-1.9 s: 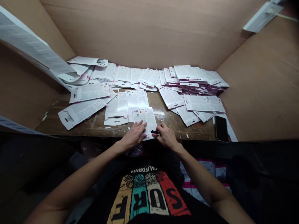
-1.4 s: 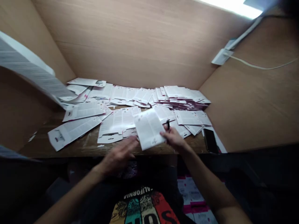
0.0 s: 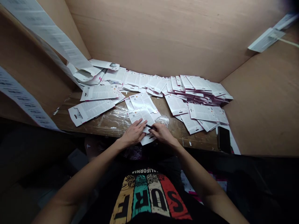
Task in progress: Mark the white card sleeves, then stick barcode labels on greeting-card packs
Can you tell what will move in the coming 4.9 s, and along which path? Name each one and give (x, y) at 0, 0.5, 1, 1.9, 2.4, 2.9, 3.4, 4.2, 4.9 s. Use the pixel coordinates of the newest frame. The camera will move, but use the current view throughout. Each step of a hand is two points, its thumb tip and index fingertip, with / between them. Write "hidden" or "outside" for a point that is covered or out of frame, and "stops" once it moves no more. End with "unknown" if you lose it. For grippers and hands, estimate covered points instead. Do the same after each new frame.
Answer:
black marker pen: (150, 127) (157, 127) (165, 127) (170, 128) (170, 129) (168, 130) (168, 128) (154, 130) (157, 130)
white card sleeve: (143, 126) (142, 127) (146, 131) (191, 82) hidden hidden hidden hidden hidden
white card sleeve: (145, 105) (145, 105) (145, 105) (150, 125) (150, 126) stops
left hand: (145, 134)/(148, 126) (146, 143)/(147, 133) (147, 153)/(153, 141) (148, 136)/(151, 128) (148, 136)/(151, 128) (148, 135)/(151, 127) (148, 136)/(153, 129) (150, 142)/(151, 129) (148, 139)/(152, 130)
right hand: (150, 130)/(151, 130) (152, 145)/(151, 136) (157, 131)/(157, 132) (162, 126)/(162, 129) (161, 128)/(160, 130) (160, 129)/(159, 131) (159, 128)/(160, 130) (155, 133)/(154, 131) (155, 132)/(159, 127)

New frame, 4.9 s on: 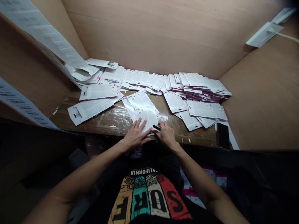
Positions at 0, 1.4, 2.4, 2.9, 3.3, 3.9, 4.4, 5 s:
black marker pen: (157, 128) (166, 123) (156, 132) (159, 124) (228, 80) (164, 123) stops
white card sleeve: (141, 101) (147, 121) (148, 122) (147, 124) (189, 76) (189, 79) stops
white card sleeve: hidden (130, 111) (130, 111) (130, 111) (141, 124) (145, 125) (145, 124) hidden
left hand: (148, 136)/(152, 128) (149, 128)/(150, 119) (149, 139)/(147, 128) (145, 143)/(150, 132) (142, 126)/(141, 116) (147, 127)/(148, 117) (147, 127)/(148, 117) unknown
right hand: (155, 129)/(159, 124) (158, 123)/(158, 124) (155, 137)/(155, 131) (154, 129)/(158, 128) (201, 80)/(193, 90) (155, 124)/(156, 127) stops

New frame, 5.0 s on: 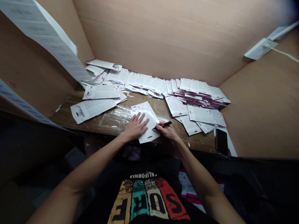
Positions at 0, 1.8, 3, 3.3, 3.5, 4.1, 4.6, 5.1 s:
black marker pen: (163, 125) hidden (165, 125) (154, 129) (153, 130) (147, 139) (152, 139) (151, 144)
white card sleeve: (147, 109) (140, 117) (146, 123) (144, 123) (143, 124) (143, 124) (146, 124) (148, 127)

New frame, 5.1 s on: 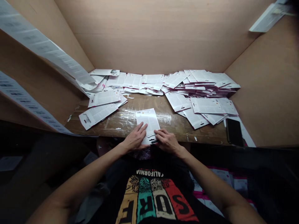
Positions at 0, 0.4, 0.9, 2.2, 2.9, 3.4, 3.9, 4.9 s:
black marker pen: (155, 142) (157, 132) (215, 79) (165, 122) (154, 135) (157, 131) (207, 89) (165, 125)
white card sleeve: (148, 126) (148, 125) (183, 74) hidden hidden hidden hidden hidden
white card sleeve: (98, 114) (98, 114) hidden (147, 121) (147, 125) (146, 126) (187, 72) hidden
white card sleeve: (105, 98) (105, 98) (105, 98) (105, 98) (105, 98) (105, 98) (106, 103) (147, 123)
left hand: (149, 146)/(145, 136) (145, 141)/(151, 135) unknown
right hand: (155, 143)/(155, 141) (154, 133)/(156, 129) (201, 79)/(200, 86) (157, 123)/(157, 126) (156, 152)/(154, 140) (153, 133)/(156, 133) (198, 83)/(197, 91) (158, 124)/(158, 127)

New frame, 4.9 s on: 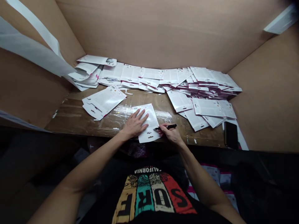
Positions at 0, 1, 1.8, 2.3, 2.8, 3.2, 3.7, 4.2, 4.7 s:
black marker pen: (167, 127) (154, 134) (212, 99) (160, 126) (160, 128) (165, 125) (149, 136) (149, 128) (220, 93)
white card sleeve: (146, 123) (143, 124) (209, 73) hidden hidden hidden hidden hidden hidden
white card sleeve: (106, 101) (106, 101) (128, 117) (140, 125) (141, 123) (141, 125) (139, 126) (137, 124) (212, 69)
white card sleeve: (94, 100) (94, 100) (94, 100) (94, 100) (94, 100) (94, 100) (94, 100) (94, 100) (105, 100)
left hand: (147, 125)/(148, 115) (147, 146)/(144, 132) unknown
right hand: (159, 126)/(159, 128) (155, 143)/(152, 135) (203, 90)/(196, 98) (152, 125)/(152, 128) (151, 128)/(151, 131) (154, 126)/(153, 130) (147, 154)/(145, 142) (148, 130)/(151, 127) (205, 87)/(202, 95)

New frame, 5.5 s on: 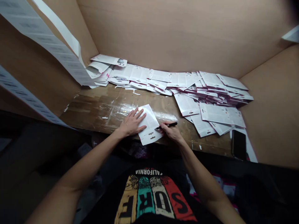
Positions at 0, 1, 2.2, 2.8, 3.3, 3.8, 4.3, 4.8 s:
black marker pen: (168, 126) (150, 130) hidden (183, 132) (167, 134) (181, 130) (172, 140) hidden
bunch of white card sleeves: (137, 76) (137, 76) (137, 76) (139, 74) (129, 97) (138, 112) (143, 113) (143, 113)
white card sleeve: hidden hidden hidden hidden hidden (158, 125) (166, 128) (224, 84)
white card sleeve: hidden hidden hidden hidden hidden (143, 109) (147, 114) (152, 124)
left hand: (145, 126)/(146, 114) (145, 127)/(146, 115) (143, 129)/(150, 121) (141, 86)/(146, 80) (132, 108)/(139, 104) (153, 131)/(156, 123) (162, 145)/(165, 125) (143, 143)/(152, 130)
right hand: (160, 125)/(160, 128) (155, 134)/(153, 133) unknown

